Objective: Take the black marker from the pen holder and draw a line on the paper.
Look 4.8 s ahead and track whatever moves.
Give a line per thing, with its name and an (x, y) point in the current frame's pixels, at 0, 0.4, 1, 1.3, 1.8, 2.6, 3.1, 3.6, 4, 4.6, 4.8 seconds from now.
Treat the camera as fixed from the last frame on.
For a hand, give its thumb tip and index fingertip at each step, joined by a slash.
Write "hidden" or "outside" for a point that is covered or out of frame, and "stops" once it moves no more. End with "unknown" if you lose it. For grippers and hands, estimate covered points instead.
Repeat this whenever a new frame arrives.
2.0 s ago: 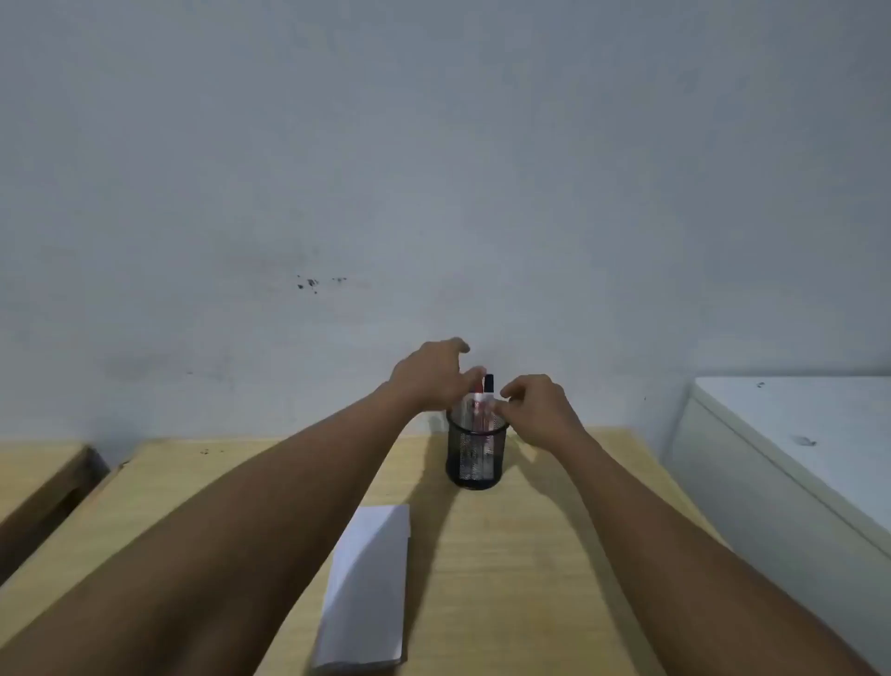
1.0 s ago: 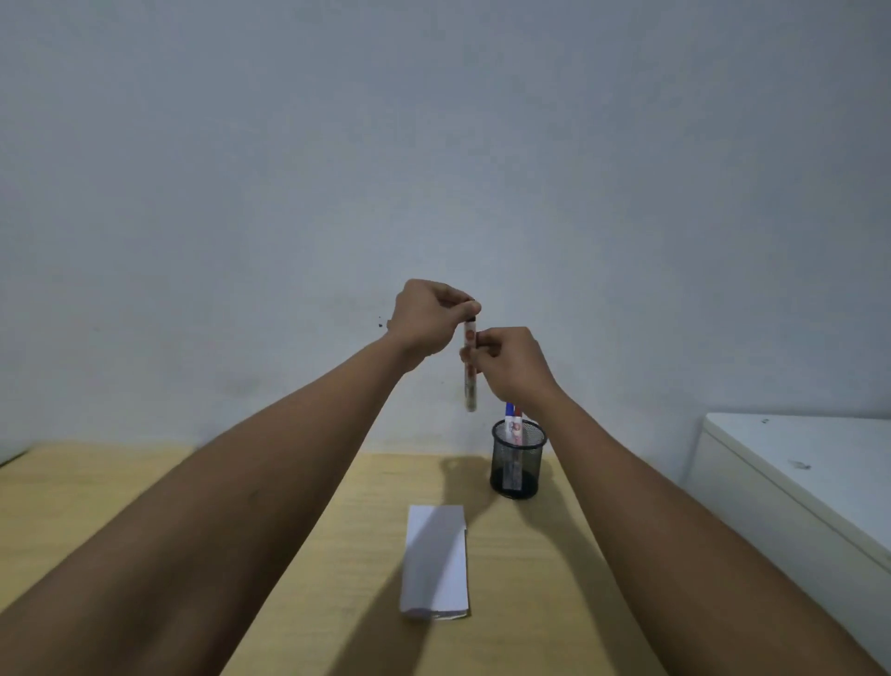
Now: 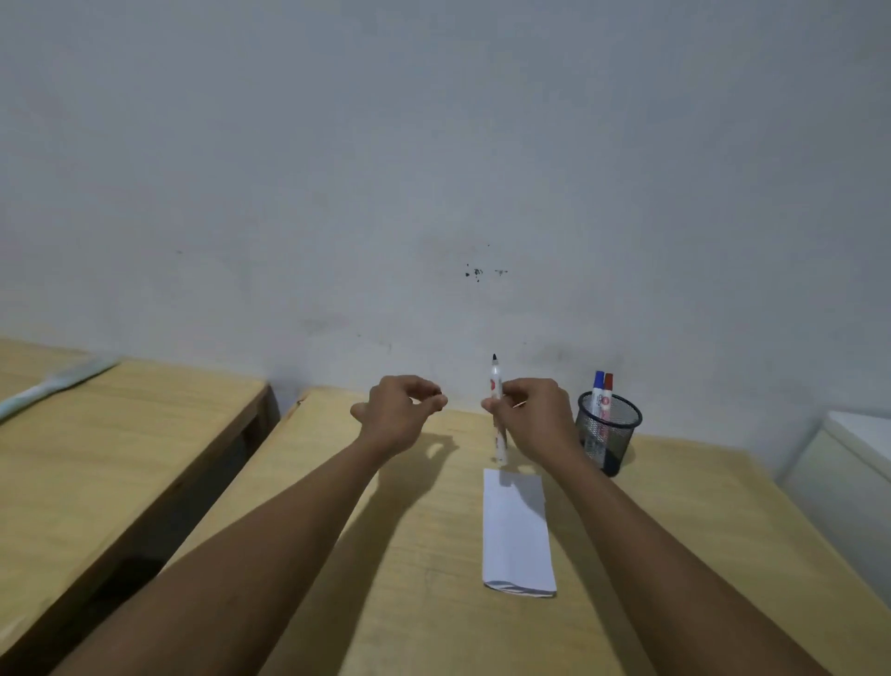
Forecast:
black marker: (498, 411) (500, 430) (535, 435) (527, 443) (525, 439) (524, 440) (578, 425) (600, 385) (665, 351) (741, 340) (702, 338)
black marker cap: (452, 399) (437, 453) (436, 456) (436, 456) (436, 456) (436, 456) (454, 436) (474, 413) (562, 366) (645, 337) (648, 333)
left hand: (445, 389)/(440, 393) (442, 451)/(441, 442) (497, 560)/(491, 502) (495, 567)/(492, 497) (494, 576)/(494, 493) (496, 574)/(493, 492) (492, 505)/(477, 465) (477, 414)/(479, 414) (560, 372)/(572, 362) (665, 348)/(664, 326) (672, 338)/(670, 317)
right hand: (484, 397)/(489, 402) (502, 406)/(497, 399) (508, 452)/(509, 456) (497, 455)/(496, 461) (490, 452)/(491, 462) (493, 455)/(493, 466) (544, 421)/(539, 429) (560, 384)/(555, 397) (607, 350)/(590, 366) (703, 319)/(676, 365) (662, 355)/(677, 326)

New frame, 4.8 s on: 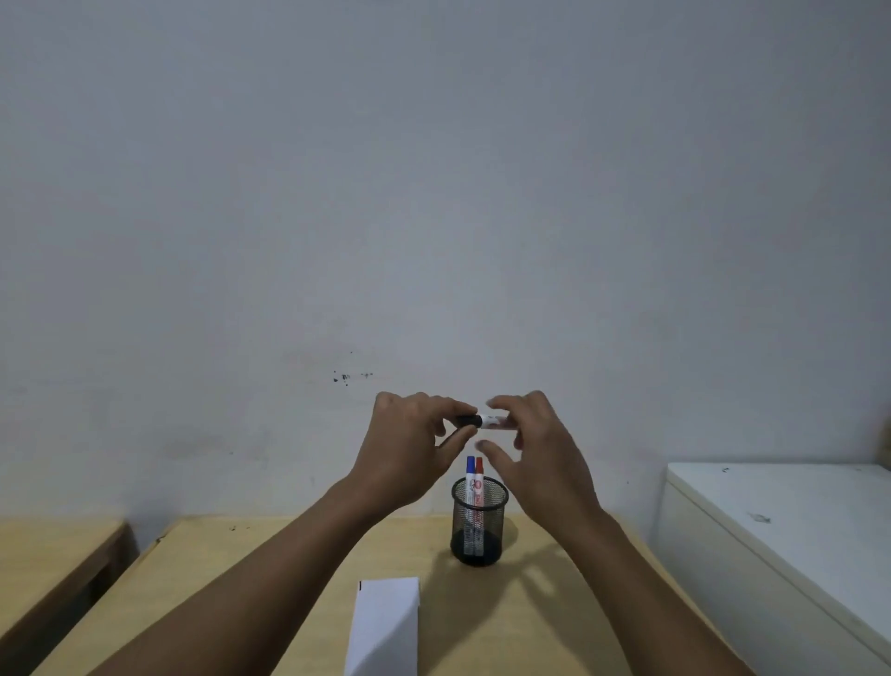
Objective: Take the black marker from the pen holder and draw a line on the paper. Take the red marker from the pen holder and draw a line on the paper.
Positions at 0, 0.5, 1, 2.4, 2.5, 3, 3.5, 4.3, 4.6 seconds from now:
black marker: (498, 422) (502, 457) (481, 498) stops
red marker: (479, 505) (479, 505) (481, 493) (394, 482) (402, 495) (417, 526) (404, 540) stops
black marker cap: (468, 421) (511, 422) (483, 465) stops
red marker cap: (479, 464) (479, 464) (482, 454) hidden hidden (309, 584) stops
left hand: (476, 426)/(475, 407) (480, 439)/(460, 431) (489, 448)/(483, 439) (307, 478)/(302, 481) (309, 518)/(303, 517) (318, 584)/(309, 544) (368, 667)/(373, 605) outside/(368, 599) outside/(366, 602)
right hand: (478, 440)/(486, 413) (501, 438)/(510, 406) (502, 453)/(493, 439) (388, 468)/(377, 471) (387, 490)/(385, 490) (396, 520)/(399, 530) (373, 549)/(375, 564) (367, 554)/(369, 571) (366, 559)/(368, 577)

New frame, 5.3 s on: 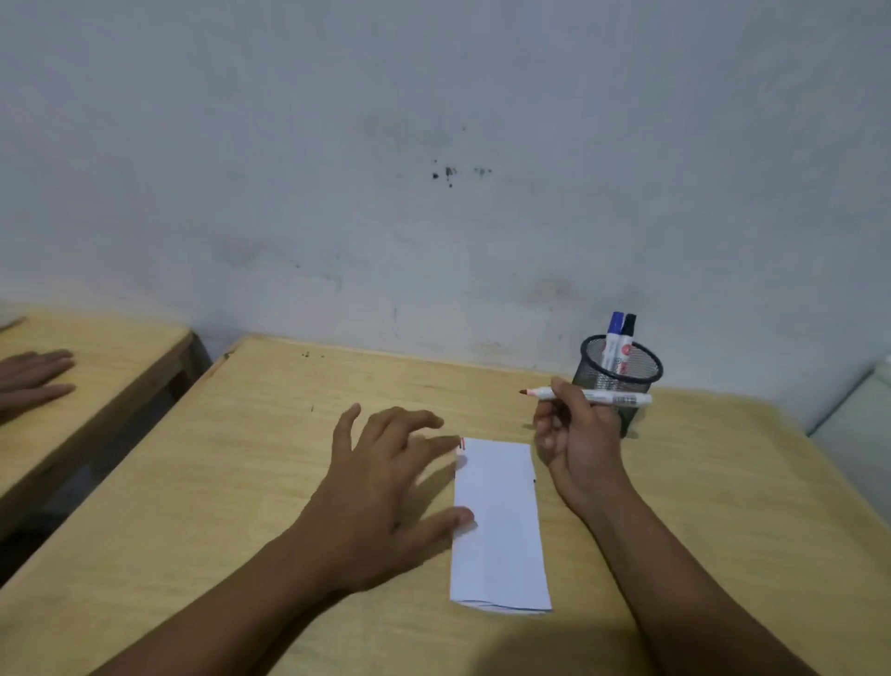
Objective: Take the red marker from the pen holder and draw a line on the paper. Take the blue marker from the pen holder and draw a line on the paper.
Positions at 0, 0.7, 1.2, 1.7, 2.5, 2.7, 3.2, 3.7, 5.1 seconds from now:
red marker: (588, 396) (755, 280) outside (756, 238) (632, 377) (618, 372) stops
blue marker: (608, 360) (608, 360) (608, 360) (608, 360) (603, 374) (607, 353) (639, 207) (596, 241) (520, 411)
red marker cap: (0, 0) (554, 300) (732, 258) (717, 224) (641, 329) (623, 325) stops
blue marker cap: (615, 322) (615, 322) (615, 322) (615, 322) (611, 320) (610, 298) (544, 189) (471, 222) (396, 434)
left hand: (470, 515)/(459, 443) (571, 316)/(565, 298) (744, 277)/(764, 248) (784, 233)/(754, 164) (618, 319)/(618, 311) (621, 296)/(621, 289) (550, 163)/(554, 178) (476, 178)/(476, 220) (477, 519)/(471, 478)
right hand: (547, 382)/(545, 396) (658, 263)/(638, 295) (813, 184)/(747, 264) (718, 249)/(724, 223) (647, 319)/(637, 309) (678, 303)/(667, 282) (667, 207)/(655, 210) (563, 240)/(559, 220) (482, 417)/(480, 427)

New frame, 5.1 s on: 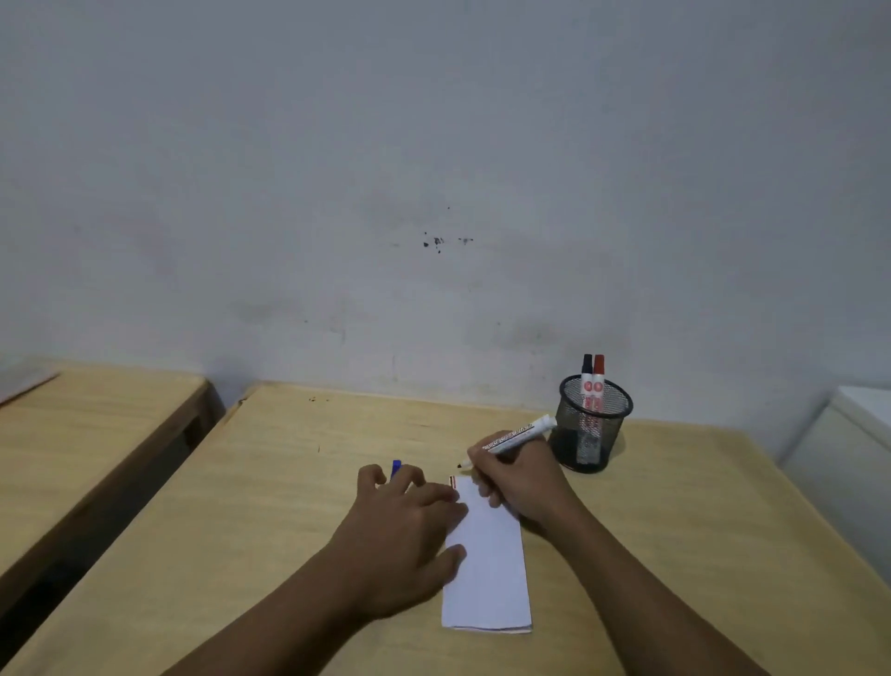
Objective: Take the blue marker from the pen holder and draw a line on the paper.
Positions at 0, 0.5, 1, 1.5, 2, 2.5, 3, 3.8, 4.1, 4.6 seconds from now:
blue marker: (508, 443) (507, 442) (505, 442) (524, 435) (572, 415) (688, 342) (678, 299) (639, 360) (613, 402) (611, 408)
blue marker cap: (397, 468) (397, 468) (397, 468) (397, 468) (396, 451) (542, 362) (567, 327) (641, 316) (615, 357) (611, 363)
left hand: (469, 545)/(464, 507) (462, 568)/(460, 500) (463, 570)/(458, 512) (466, 569)/(463, 498) (408, 445)/(403, 460) (549, 372)/(557, 357) (583, 345)/(585, 321) (623, 424)/(592, 346) (603, 422)/(588, 365) (609, 419)/(581, 353)
right hand: (473, 450)/(472, 459) (467, 448)/(465, 470) (464, 449)/(465, 469) (486, 435)/(482, 453) (527, 407)/(519, 425) (588, 326)/(569, 359) (652, 316)/(663, 336) (631, 338)/(632, 301) (618, 362)/(607, 348) (628, 352)/(615, 327)

